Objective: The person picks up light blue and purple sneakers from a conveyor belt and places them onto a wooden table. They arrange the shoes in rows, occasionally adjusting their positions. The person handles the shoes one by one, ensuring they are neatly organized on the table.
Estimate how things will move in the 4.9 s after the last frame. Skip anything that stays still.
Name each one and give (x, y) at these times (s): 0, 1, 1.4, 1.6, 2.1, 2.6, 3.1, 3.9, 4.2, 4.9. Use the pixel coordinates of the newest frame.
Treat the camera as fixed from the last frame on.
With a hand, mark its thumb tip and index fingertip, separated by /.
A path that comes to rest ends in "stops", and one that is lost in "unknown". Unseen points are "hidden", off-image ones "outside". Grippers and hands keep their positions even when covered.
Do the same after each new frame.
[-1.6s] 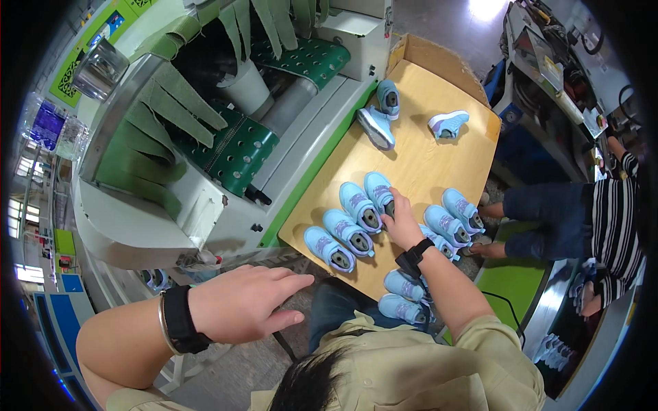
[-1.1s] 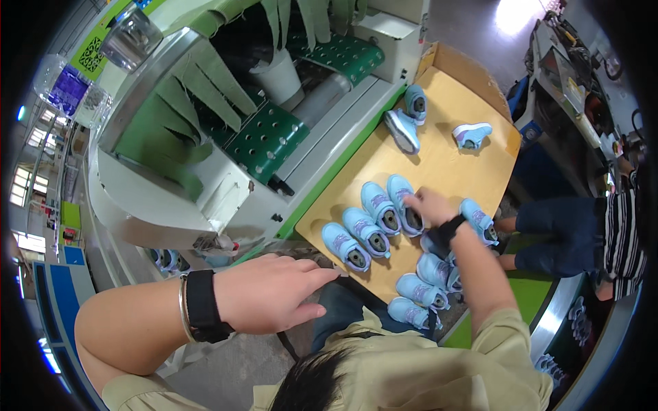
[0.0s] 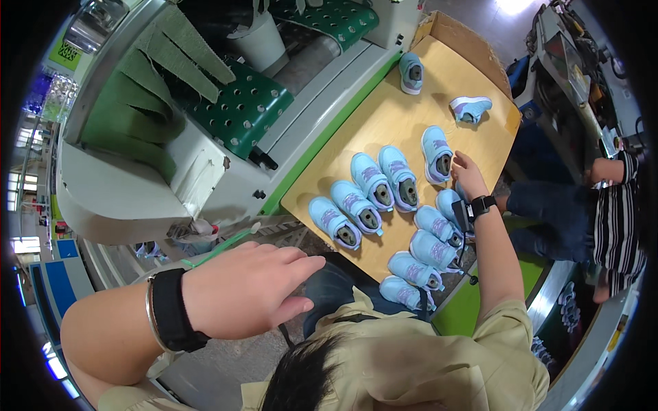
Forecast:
light blue and purple sneaker: (398, 178) (398, 178) (398, 178) (398, 178) (398, 178) (398, 178) (398, 175) (394, 172) (389, 169) (391, 166)
light blue and purple sneaker: (437, 154) (321, 177) (324, 183) stops
light blue and purple sneaker: hidden (459, 92) (459, 92) (464, 96) (407, 102) (343, 155) stops
left hand: (304, 308)/(313, 263) (303, 304)/(312, 259) (308, 305)/(319, 257) (307, 308)/(319, 264) (311, 315)/(318, 269) (306, 305)/(317, 260) (304, 305)/(315, 259) (301, 304)/(311, 256) (290, 305)/(306, 260) (276, 281)/(296, 245)
right hand: (454, 166)/(455, 152) (330, 209)/(330, 177) (439, 112)/(450, 112) (466, 104)/(468, 118) (419, 112)/(432, 97) (360, 185)/(358, 169) (398, 200)/(411, 167) (390, 197)/(404, 170) (374, 193)/(391, 164) (370, 186)/(388, 157)

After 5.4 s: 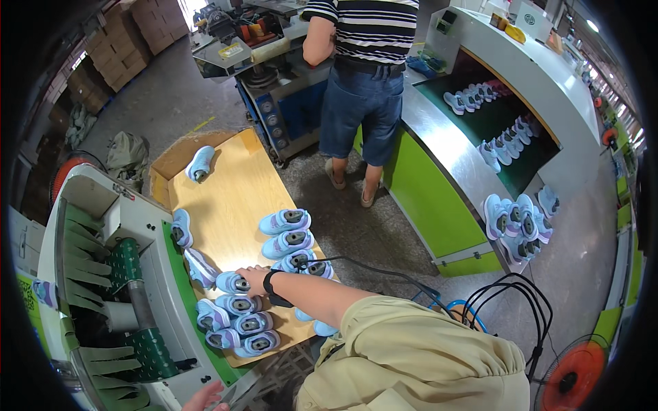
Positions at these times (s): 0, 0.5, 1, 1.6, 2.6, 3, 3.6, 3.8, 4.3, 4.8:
light blue and purple sneaker: (233, 283) (234, 282) (235, 281) (238, 280) (240, 280) (242, 276) (246, 271) (243, 274) stops
left hand: (226, 408)/(221, 385) (227, 408)/(222, 385) (227, 407)/(221, 384) (235, 406)/(225, 383) (241, 399)/(232, 377) (242, 398)/(233, 377) (244, 393)/(235, 371) (245, 395)/(235, 373) (243, 402)/(233, 380) (242, 406)/(231, 382)

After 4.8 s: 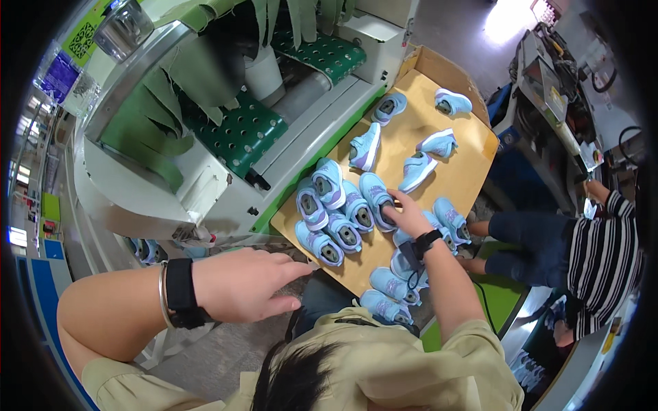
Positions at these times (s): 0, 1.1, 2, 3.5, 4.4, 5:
light blue and purple sneaker: (377, 199) (378, 202) (378, 202) (385, 196) (453, 281) (388, 306)
light blue and purple sneaker: (416, 172) (413, 205) (348, 215) (349, 223) stops
left hand: (296, 307)/(305, 270) (296, 306)/(304, 268) (297, 308)/(306, 272) (296, 294)/(308, 262) outside/(341, 312) outside/(154, 409)
right hand: (385, 209)/(391, 191) (417, 233)/(432, 219) (344, 240)/(365, 227) (398, 200)/(405, 187) (472, 315)/(481, 294) (423, 350)/(432, 321)

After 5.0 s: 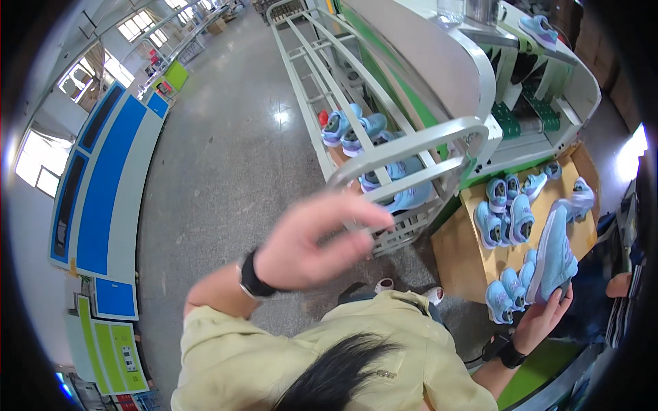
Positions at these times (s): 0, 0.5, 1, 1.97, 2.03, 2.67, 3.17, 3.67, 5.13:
light blue and purple sneaker: (553, 255) (376, 154) (365, 105) (373, 128) stops
light blue and purple sneaker: (528, 275) (528, 275) (528, 275) (528, 275) (528, 275) (528, 275) (528, 275) (528, 275) (532, 121)
light blue and purple sneaker: (538, 269) (538, 269) (538, 269) (538, 269) (538, 269) (538, 269) (538, 269) (538, 269) (525, 263)
left hand: (369, 248)/(383, 222) (378, 242)/(289, 75) (371, 112)/(375, 74) (355, 101)/(346, 77) (347, 84)/(338, 63) (403, 318)/(401, 310) (433, 301)/(426, 292) (404, 305)/(397, 300) (534, 127)/(506, 104)
right hand: (562, 293)/(566, 280) (391, 301)/(390, 263) (463, 329)/(471, 317) (476, 319)/(478, 309) (479, 321)/(482, 311) (519, 350)/(522, 341) (516, 347)/(519, 337) (519, 335)/(523, 326) (527, 282)/(528, 263)

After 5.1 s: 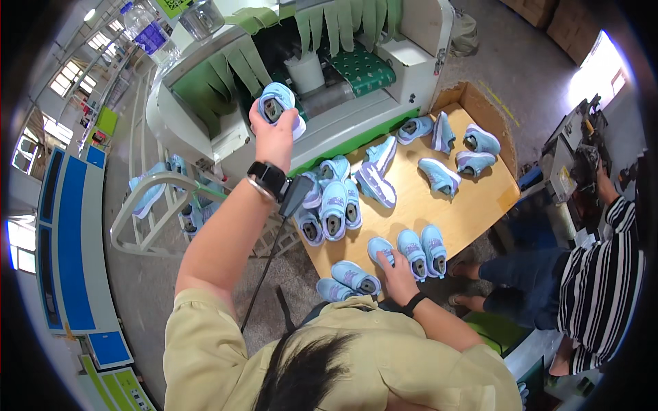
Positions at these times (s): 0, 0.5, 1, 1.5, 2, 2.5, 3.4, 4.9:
light blue and purple sneaker: (333, 210) (333, 210) (333, 210) (333, 210) (333, 210) (333, 210) (333, 210) (279, 112)
light blue and purple sneaker: (335, 291) (335, 291) (335, 291) (335, 291) (335, 286) (336, 282) (266, 123) (255, 82)
light blue and purple sneaker: (356, 277) (356, 277) (356, 277) (356, 277) (356, 277) (356, 270) (358, 64) (333, 48)
light blue and purple sneaker: (280, 109) (266, 96) (265, 92) (265, 92) hidden hidden hidden hidden
light blue and purple sneaker: (381, 254) (370, 54) (357, 60) hidden hidden hidden hidden hidden
light blue and purple sneaker: (434, 251) (434, 251) (433, 250) (432, 249) (406, 242) (407, 242) (407, 242) (398, 106)
left hand: (296, 110)/(265, 100) (292, 104)/(256, 100) (304, 243)/(297, 223) (378, 273)/(379, 260) (334, 291)/(314, 274) (355, 294)/(323, 271) (268, 141)/(254, 118) (293, 122)/(267, 103)
right hand: (391, 274)/(383, 254) (375, 79)/(386, 53) (402, 214)/(398, 200) (429, 269)/(445, 245) (412, 265)/(419, 242) (370, 289)/(365, 260) (362, 81)/(378, 50) (408, 132)/(424, 106)

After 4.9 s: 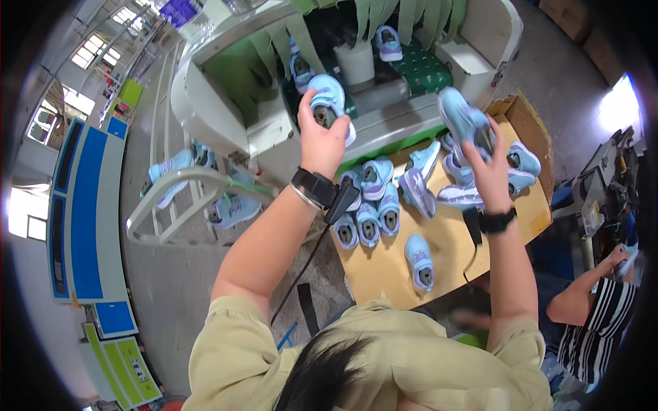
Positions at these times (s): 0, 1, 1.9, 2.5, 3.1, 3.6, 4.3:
light blue and purple sneaker: (330, 107) (331, 85) (331, 85) (331, 85) hidden hidden hidden
light blue and purple sneaker: (465, 121) (419, 59) (419, 59) (419, 59) hidden hidden hidden
light blue and purple sneaker: hidden (486, 251) (444, 263) (443, 262) (445, 263) (454, 257) (408, 61)
light blue and purple sneaker: (416, 192) (416, 192) (423, 194) (422, 226) (380, 283) (387, 247) (327, 78)
left hand: (343, 119)/(313, 93) (394, 260)/(398, 237) (414, 201)/(406, 176) (410, 239)/(425, 229) (374, 306)/(381, 276) (395, 262)/(393, 221) (332, 121)/(306, 92)
right hand: (465, 147)/(484, 120) (475, 266)/(500, 256) (432, 286)/(457, 262) (430, 287)/(456, 261) (436, 285)/(460, 260) (449, 274)/(469, 248) (431, 106)/(437, 83)

